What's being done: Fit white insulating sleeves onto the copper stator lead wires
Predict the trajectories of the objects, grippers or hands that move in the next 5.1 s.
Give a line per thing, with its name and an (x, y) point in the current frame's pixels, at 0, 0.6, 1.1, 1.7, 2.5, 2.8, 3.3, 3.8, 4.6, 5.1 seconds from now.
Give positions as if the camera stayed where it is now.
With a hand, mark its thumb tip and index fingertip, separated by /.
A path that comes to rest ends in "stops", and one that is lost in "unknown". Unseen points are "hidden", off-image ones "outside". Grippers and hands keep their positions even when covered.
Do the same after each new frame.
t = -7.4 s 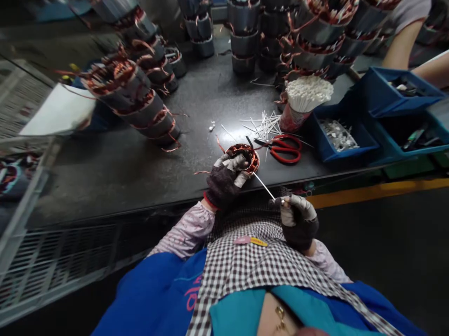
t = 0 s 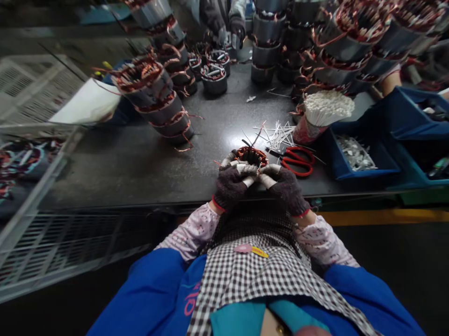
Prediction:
white insulating sleeve: (260, 171) (262, 175) (266, 177) hidden hidden hidden hidden hidden hidden hidden
white insulating sleeve: hidden hidden hidden hidden (335, 126) (298, 150) (266, 194) (261, 191) (259, 181) (257, 177)
left hand: (252, 174)/(254, 175) (255, 175)/(258, 176) (256, 176)/(259, 173) (258, 184)/(259, 183) (244, 181)/(256, 164) (239, 180)/(255, 162) (244, 169)/(252, 163) (247, 172)/(253, 157) (249, 175)/(253, 174) (253, 177)/(256, 175)
right hand: (255, 175)/(255, 177) (258, 176)/(259, 177) (263, 177)/(263, 184) (243, 155)/(247, 166) (343, 125)/(335, 125) (322, 169)/(309, 165) (278, 217)/(272, 212) (267, 215)/(262, 210) (255, 182)/(256, 181) (256, 180)/(254, 181)

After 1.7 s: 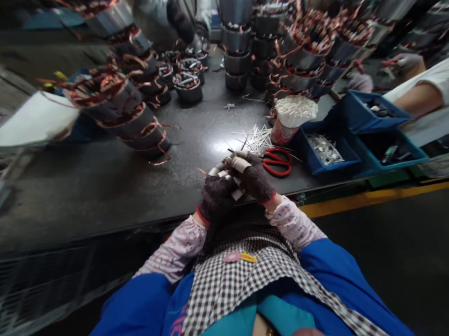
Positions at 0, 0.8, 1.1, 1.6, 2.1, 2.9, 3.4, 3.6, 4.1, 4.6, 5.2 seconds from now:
white insulating sleeve: hidden (307, 126) (276, 152) (251, 198) (246, 195) (243, 186) (241, 182) (241, 181) (247, 181) hidden hidden
left hand: (243, 188)/(244, 187) (229, 186)/(239, 168) (225, 186)/(238, 166) (228, 175)/(236, 167) (231, 177)/(236, 162) (233, 181)/(237, 179) (237, 182)/(241, 179) (235, 181)/(239, 178) (238, 182)/(240, 176) (241, 189)/(244, 186) (242, 179)/(242, 177)
right hand: (223, 162)/(229, 172) (313, 124)/(307, 125) (299, 167)/(288, 165) (264, 219)/(258, 214) (255, 218)/(249, 214) (239, 187)/(240, 186) (240, 184)/(239, 186) (238, 183)/(234, 185) (244, 186)/(247, 191) (231, 172)/(237, 180) (266, 163)/(268, 156)

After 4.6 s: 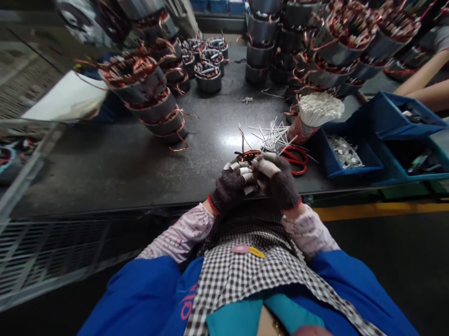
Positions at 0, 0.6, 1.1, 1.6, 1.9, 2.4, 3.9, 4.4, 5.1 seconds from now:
copper-wound stator: (250, 165) (247, 165) (246, 166) (247, 168) (248, 167) (247, 166) (241, 133) (241, 129) (246, 113)
copper-wound stator: (134, 78) (134, 78) (134, 78) (134, 78) (134, 78) (134, 78) (135, 72) (177, 137) (249, 166)
red-handled scissors: (294, 159) (281, 158) (297, 178) (289, 174) (285, 172) hidden (284, 159) (297, 157) (297, 157)
left hand: (252, 184)/(255, 182) (255, 174)/(254, 173) (242, 181)/(239, 160) (239, 182)/(241, 165) (240, 182)/(242, 164) (238, 183)/(233, 161) (138, 43)/(118, 71) (185, 146)/(175, 138) (256, 157)/(249, 169)
right hand: (248, 166)/(252, 175) (279, 161)/(281, 154) (287, 179)/(288, 174) (275, 176)/(279, 172) (279, 176)/(282, 171) unknown

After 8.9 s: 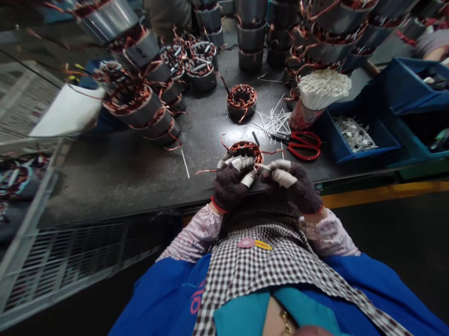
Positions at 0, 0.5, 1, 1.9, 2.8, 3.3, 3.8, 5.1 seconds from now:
white insulating sleeve: hidden hidden hidden hidden (270, 180) (259, 170) (258, 169) (254, 169)
left hand: (250, 173)/(251, 166) (259, 180)/(261, 177) (235, 181)/(242, 175) (252, 174)/(255, 175) (250, 171)/(246, 154) (252, 166)/(252, 164) (252, 167)/(255, 165) (255, 172)/(255, 167)
right hand: (259, 175)/(259, 183) (250, 152)/(252, 165) (251, 166)/(254, 157) (336, 100)/(328, 101) (282, 189)/(276, 187) (257, 170)/(260, 171) (255, 168)/(254, 168) (257, 174)/(259, 179)

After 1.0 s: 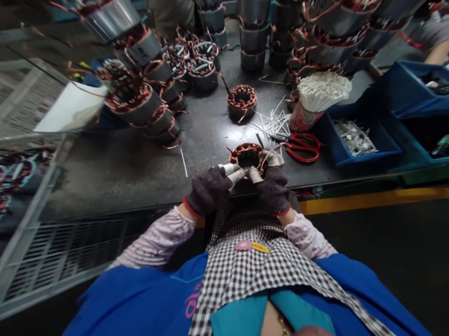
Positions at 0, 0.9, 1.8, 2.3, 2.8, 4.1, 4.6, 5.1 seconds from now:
white insulating sleeve: hidden hidden (267, 180) (256, 169) (255, 168) (251, 168) hidden hidden
left hand: (232, 180)/(240, 174) (250, 172)/(253, 174) (248, 170)/(245, 153) (250, 165)/(250, 163) (250, 166)/(253, 164) (253, 171)/(253, 166) (253, 174)/(255, 172) (258, 170)/(267, 154)
right hand: (249, 165)/(253, 156) (338, 100)/(330, 101) (279, 189)/(272, 187) (254, 169)/(257, 170) (252, 167)/(252, 167) (253, 173)/(256, 178) (235, 143)/(240, 154) (326, 100)/(327, 100)

